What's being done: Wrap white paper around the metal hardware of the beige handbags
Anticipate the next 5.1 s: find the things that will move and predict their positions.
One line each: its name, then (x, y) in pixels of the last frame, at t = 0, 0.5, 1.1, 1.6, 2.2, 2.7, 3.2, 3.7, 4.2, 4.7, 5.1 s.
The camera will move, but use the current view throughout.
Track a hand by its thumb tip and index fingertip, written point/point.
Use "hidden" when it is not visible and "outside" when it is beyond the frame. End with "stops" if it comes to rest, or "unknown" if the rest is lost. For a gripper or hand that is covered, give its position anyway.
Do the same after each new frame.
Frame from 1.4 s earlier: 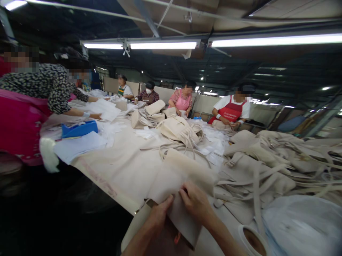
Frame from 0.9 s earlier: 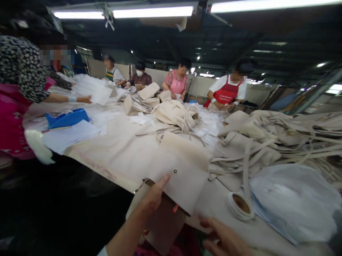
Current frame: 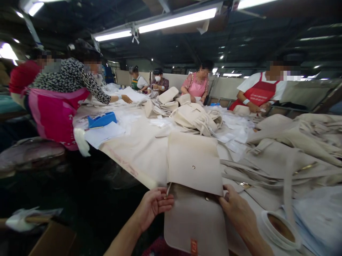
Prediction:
left hand: (164, 195)/(167, 191) (170, 190)/(167, 192) (162, 189)/(163, 191) (160, 191)/(162, 195) (166, 197)/(164, 195) (167, 188)/(165, 194) (160, 178)/(164, 194) (169, 190)/(167, 200) (168, 199)/(170, 200) (170, 191)/(168, 200) (170, 193)/(166, 206)
right hand: (221, 194)/(221, 189) (175, 216)/(172, 216) (165, 187)/(166, 191) (164, 187)/(165, 193) (167, 186)/(170, 194) (168, 186)/(173, 196) (166, 187)/(169, 197) (166, 187)/(169, 197) (168, 187)/(170, 196) (171, 189)/(169, 199) unknown

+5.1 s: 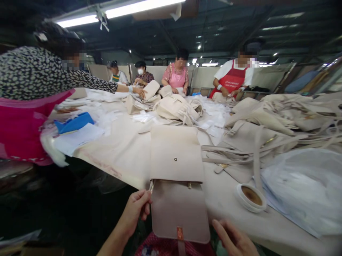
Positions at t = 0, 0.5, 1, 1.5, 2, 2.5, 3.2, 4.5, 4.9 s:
beige handbag with gold clasp and hanging tag: (177, 179) (176, 181) (175, 166) (174, 166) (177, 167) (181, 167) (186, 168) stops
left hand: (152, 189)/(151, 204) (137, 221)/(153, 209) (168, 163)/(165, 174) (163, 163)/(162, 171) (170, 168)/(164, 178) (199, 206)/(192, 220) (218, 229)/(220, 229) (214, 227)/(214, 237) (208, 220)/(207, 230)

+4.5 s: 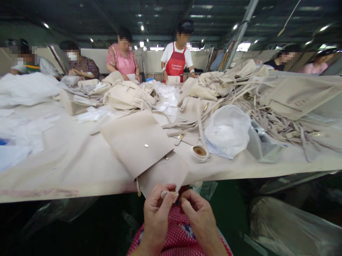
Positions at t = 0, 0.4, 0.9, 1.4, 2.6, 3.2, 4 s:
beige handbag with gold clasp and hanging tag: (145, 152) (143, 153) (139, 153) stops
left hand: (174, 192)/(176, 199) (168, 189)/(170, 197) (161, 189)/(158, 198) (154, 181)/(152, 194) (151, 179)/(150, 192) (150, 180)/(148, 192) (153, 180)/(151, 193)
right hand: (180, 198)/(181, 206) (175, 197)/(169, 199) (165, 190)/(167, 200) (165, 191)/(166, 202) (165, 191)/(161, 197) (162, 190)/(156, 192) (160, 192)/(160, 194)

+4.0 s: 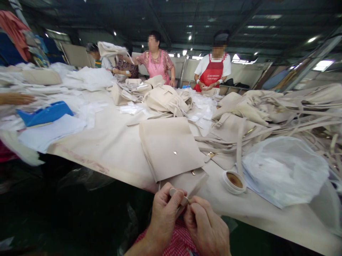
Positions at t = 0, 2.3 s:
left hand: (185, 190)/(178, 202) (161, 151)/(157, 158)
right hand: (191, 207)/(187, 208) (202, 193)/(198, 185)

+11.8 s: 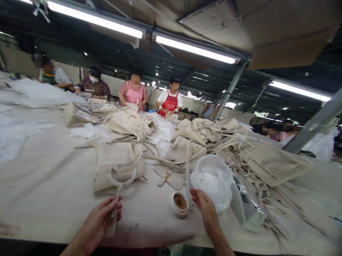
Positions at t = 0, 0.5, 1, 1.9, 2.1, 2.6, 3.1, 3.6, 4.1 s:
beige handbag with gold clasp and hanging tag: (119, 165) (117, 165) (117, 165) (118, 165) (117, 164) (117, 165) (111, 167) stops
thin white paper sheet: hidden hidden (201, 195) (203, 197) (202, 196) (199, 194) (142, 206) (125, 221) (120, 236)
right hand: (195, 190)/(188, 190) (198, 194)/(194, 191) (202, 187)/(200, 191) (203, 188)/(205, 192) (204, 189)/(202, 188) (200, 182)/(203, 188) (149, 226)/(144, 230) (145, 208)/(146, 197) (126, 208)/(126, 213)

